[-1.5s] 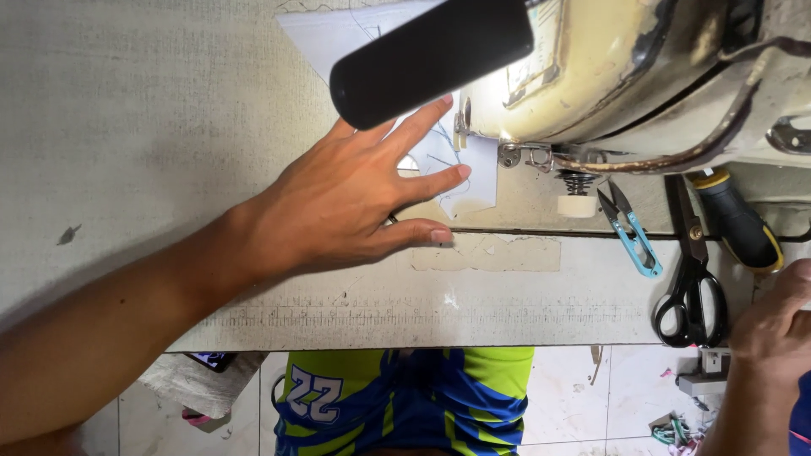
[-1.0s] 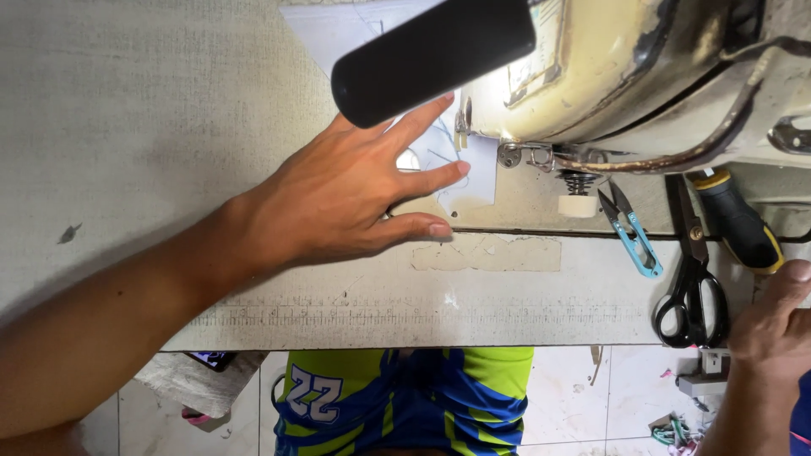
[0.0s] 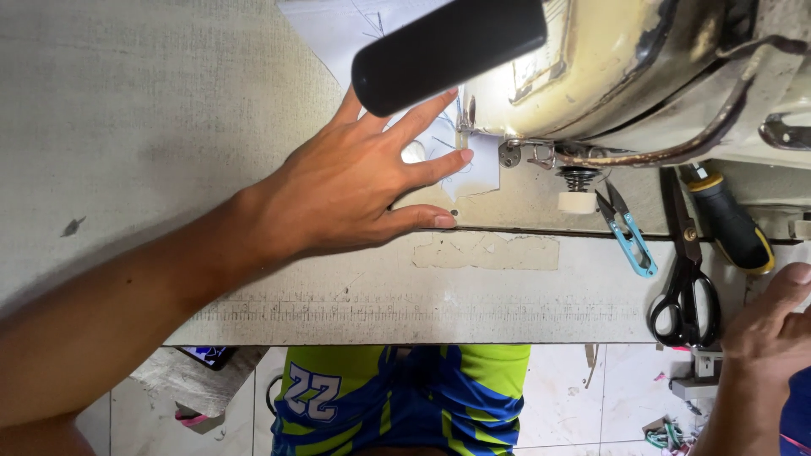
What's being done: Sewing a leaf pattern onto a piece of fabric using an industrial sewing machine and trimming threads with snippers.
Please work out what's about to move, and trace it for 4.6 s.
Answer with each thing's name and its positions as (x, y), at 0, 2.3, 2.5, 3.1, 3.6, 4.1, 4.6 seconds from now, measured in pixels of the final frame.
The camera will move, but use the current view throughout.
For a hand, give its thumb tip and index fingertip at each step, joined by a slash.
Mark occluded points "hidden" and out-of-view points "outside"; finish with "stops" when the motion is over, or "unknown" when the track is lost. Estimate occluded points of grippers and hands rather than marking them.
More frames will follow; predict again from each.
white fabric piece with leaf pattern: (408, 101) (343, 216) (358, 222) (357, 246) (350, 246) (367, 249) (364, 250)
light blue thread snippers: (626, 232) (626, 232) (626, 232) (441, 226) (431, 221) (454, 214) (503, 228)
left hand: (453, 224)/(469, 155) (350, 146)/(326, 163) (367, 203)/(367, 169) (333, 199)/(322, 202) (330, 185)/(319, 199) (371, 233)/(363, 208) (372, 209)/(351, 206)

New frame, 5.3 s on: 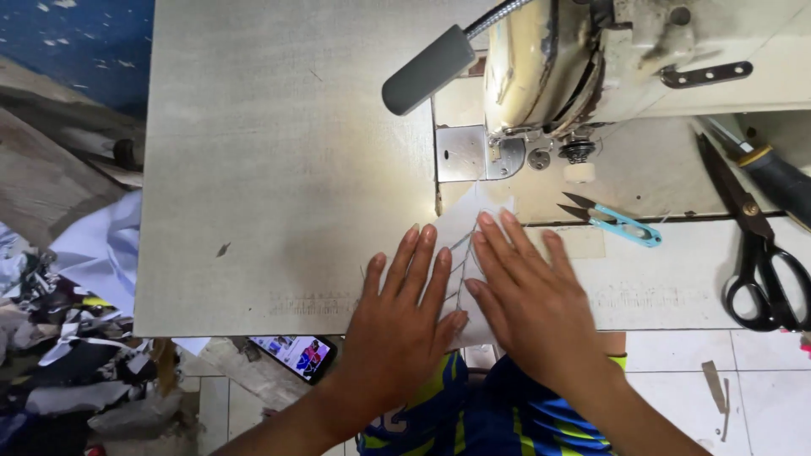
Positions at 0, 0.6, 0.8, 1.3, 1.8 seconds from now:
white fabric piece with leaf pattern: (456, 272) (462, 276) (466, 279) (468, 276) (470, 249)
left hand: (465, 312)/(451, 252) (451, 316)/(439, 253) (448, 279)/(457, 243) (489, 239)/(506, 210) (506, 243)/(508, 203)
right hand: (469, 285)/(471, 235) (472, 297)/(505, 231) (509, 275)/(502, 240) (492, 277)/(505, 253) (492, 252)/(519, 209)

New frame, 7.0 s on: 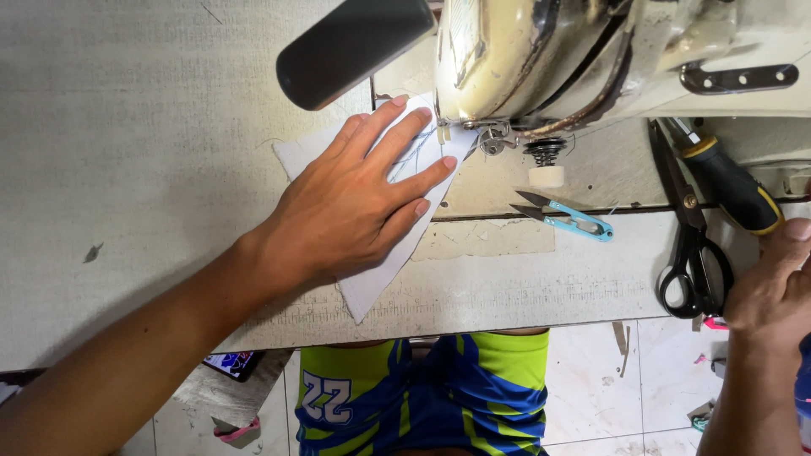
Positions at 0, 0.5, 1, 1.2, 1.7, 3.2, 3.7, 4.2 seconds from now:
white fabric piece with leaf pattern: (378, 190) (372, 183) (374, 185) (367, 171) (371, 165) (380, 162) (371, 174) (434, 202)
left hand: (426, 201)/(450, 161) (424, 190)/(448, 153) (426, 204)/(455, 169) (423, 188)/(452, 157) (427, 184)/(456, 150) (401, 154)/(421, 127) (409, 157)/(419, 109) (430, 227)/(396, 144)

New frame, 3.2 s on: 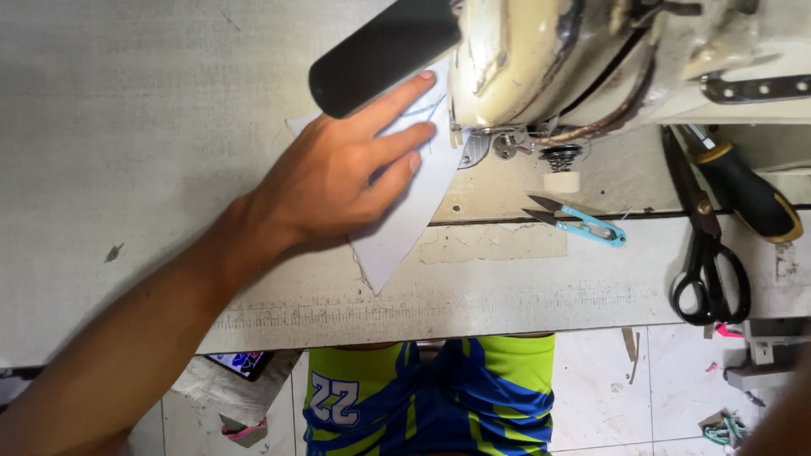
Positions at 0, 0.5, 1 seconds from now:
white fabric piece with leaf pattern: (393, 165) (383, 176) (446, 204)
left hand: (413, 157)/(433, 131) (420, 160)/(431, 113) (441, 229)/(408, 147)

